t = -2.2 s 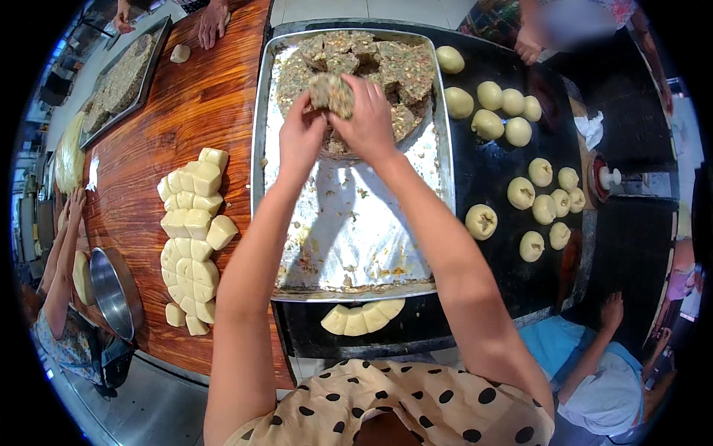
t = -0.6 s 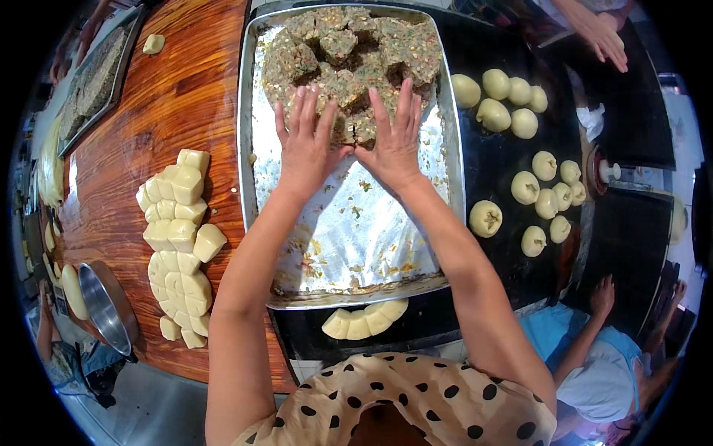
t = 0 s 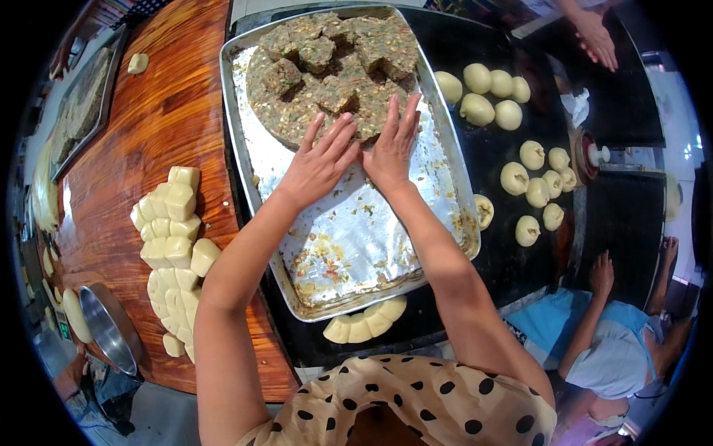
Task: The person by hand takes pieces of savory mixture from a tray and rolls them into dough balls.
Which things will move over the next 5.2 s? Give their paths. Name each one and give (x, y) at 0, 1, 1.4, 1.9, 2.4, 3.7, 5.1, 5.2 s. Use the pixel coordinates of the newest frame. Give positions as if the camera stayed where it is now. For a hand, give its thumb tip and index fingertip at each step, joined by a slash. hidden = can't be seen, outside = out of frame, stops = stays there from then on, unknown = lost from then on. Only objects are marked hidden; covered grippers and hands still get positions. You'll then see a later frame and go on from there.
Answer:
chunk of savory filling: hidden (325, 135) (318, 140) (275, 155) (274, 155) (261, 143) (408, 36) (397, 39)
chunk of savory filling: (370, 126) (388, 137) (380, 143) stops
curved strip of savory filling: (273, 111) (279, 116) (276, 117) (259, 120) (261, 110) (260, 92) hidden hidden
left hand: (340, 161)/(356, 147) (347, 166)/(353, 146) (333, 169)/(334, 151) (287, 199)/(292, 186) (248, 171)/(256, 145) (244, 132)/(255, 112) (370, 29)/(396, 10) (361, 33)/(389, 9)
right hand: (360, 143)/(395, 97) (375, 158)/(410, 112) (374, 190)/(377, 160) (311, 188)/(319, 158) (268, 174)/(300, 125) (252, 160)/(267, 123) (393, 54)/(410, 16) (392, 55)/(402, 17)

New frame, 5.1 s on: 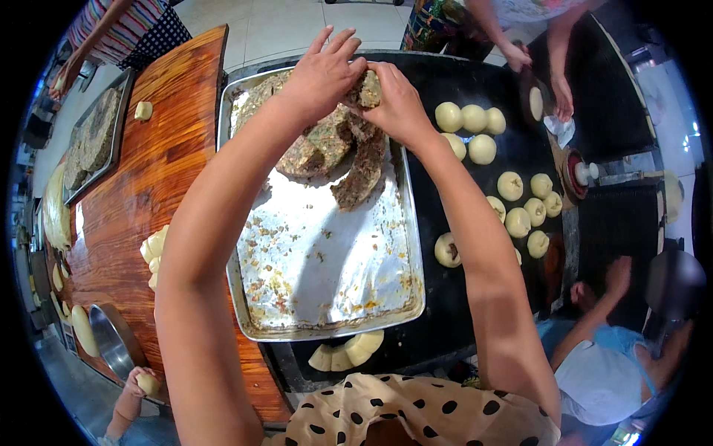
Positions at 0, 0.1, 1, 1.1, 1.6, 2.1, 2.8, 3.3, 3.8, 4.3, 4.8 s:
chunk of savory filling: (349, 193) (349, 193) (362, 179) (360, 179) (318, 209) (318, 210) (286, 135) (288, 143) (309, 158) hidden hidden
left hand: (332, 87)/(353, 65) (328, 90)/(351, 63) (366, 200)/(346, 176) (364, 201)/(343, 178) (326, 225)/(303, 199) (322, 229)/(310, 197) (296, 154)/(302, 111) (314, 167)/(300, 119) (284, 310)/(269, 294) (275, 368)/(288, 348) (255, 412)/(264, 386)
right hand: (354, 109)/(365, 70) (356, 108)/(363, 69) (406, 223)/(417, 199) (405, 225)/(415, 202) (327, 180)/(317, 149) (317, 151)/(295, 141) (358, 189)/(343, 170) (361, 247)/(355, 225) (353, 340)/(350, 328) (327, 404)/(328, 389) (328, 405)/(337, 393)

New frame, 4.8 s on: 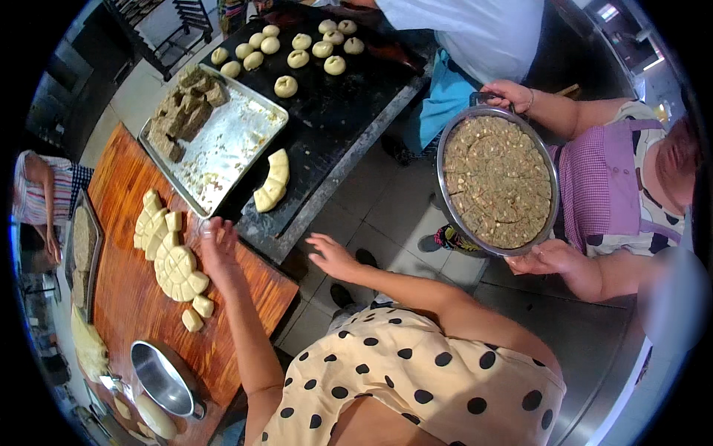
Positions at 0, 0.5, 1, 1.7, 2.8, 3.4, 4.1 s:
left hand: (204, 235)/(211, 223) (308, 276)/(305, 268) (342, 316)/(335, 309) (296, 343)/(291, 334) (303, 345)/(298, 335) (300, 336)/(299, 326) (255, 336)/(257, 325)
right hand: (310, 256)/(308, 240) (420, 291)/(419, 282) (441, 299)/(439, 293) (406, 309)/(405, 302) (411, 322)/(413, 312) (412, 320)/(412, 312) (321, 270)/(318, 264)

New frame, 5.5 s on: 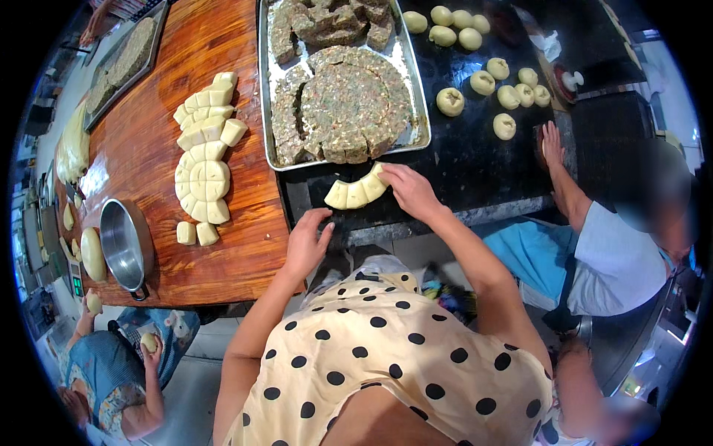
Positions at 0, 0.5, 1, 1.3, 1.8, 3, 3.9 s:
pale dough piece: (381, 174) (397, 179) (445, 188) (444, 183) (443, 186) (441, 181) (437, 183)
left hand: (332, 226)/(328, 213) (345, 225)/(345, 209) (372, 216)/(373, 202) (391, 206)/(392, 193) (390, 208)/(390, 195) (372, 234)/(372, 222) (393, 222)/(391, 212)
right hand: (396, 186)/(384, 174) (400, 189)/(399, 172) (442, 166)/(454, 169) (439, 155)/(451, 146) (434, 159)/(449, 141) (425, 162)/(441, 143) (440, 179)/(448, 174)

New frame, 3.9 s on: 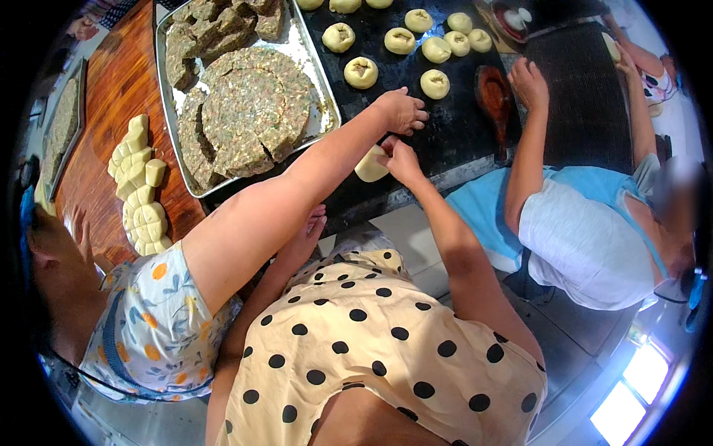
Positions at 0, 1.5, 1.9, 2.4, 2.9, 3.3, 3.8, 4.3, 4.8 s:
pale dough piece: (373, 164) (384, 154) (334, 192) (269, 219) (251, 222) (249, 220) (245, 231) (239, 236) (237, 230)
left hand: (324, 220)/(323, 209) (298, 241)/(296, 228) (289, 189)/(324, 185) (250, 210)/(262, 198) (230, 214)/(243, 201) (231, 211)/(244, 200) (227, 225)/(238, 213) (222, 232)/(231, 221) (220, 227)/(229, 215)
right hand: (375, 159)/(384, 151) (383, 154)/(395, 149) (350, 188)/(352, 182) (323, 149)/(321, 137) (299, 152)/(318, 120) (276, 167)/(266, 135) (222, 175)/(198, 171) (210, 171)/(203, 166) (223, 178)/(213, 180)

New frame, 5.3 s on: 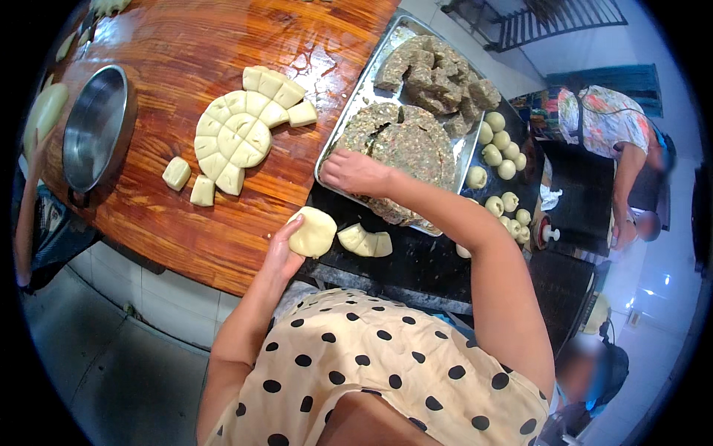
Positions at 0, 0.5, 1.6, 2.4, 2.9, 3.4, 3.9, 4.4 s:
pale dough piece: (312, 232) (338, 212) (457, 212) (423, 221) (429, 211) (436, 212) (443, 213) (464, 221)
chunk of savory filling: (336, 167) (347, 200) (456, 219) (426, 220) (428, 212) (436, 212) (446, 212) (467, 221)
left hand: (300, 217)/(310, 212) (330, 181)/(345, 175) (462, 205)/(458, 194) (437, 190)/(433, 200) (428, 184)/(431, 184) (430, 201)/(420, 202) (447, 178)/(446, 184) (459, 174)/(469, 182)
right hand: (340, 182)/(326, 173) (340, 219)/(352, 181) (472, 205)/(464, 194) (450, 204)/(438, 192) (443, 203)/(446, 187) (446, 204)/(437, 192) (483, 200)/(469, 178) (496, 214)/(485, 201)

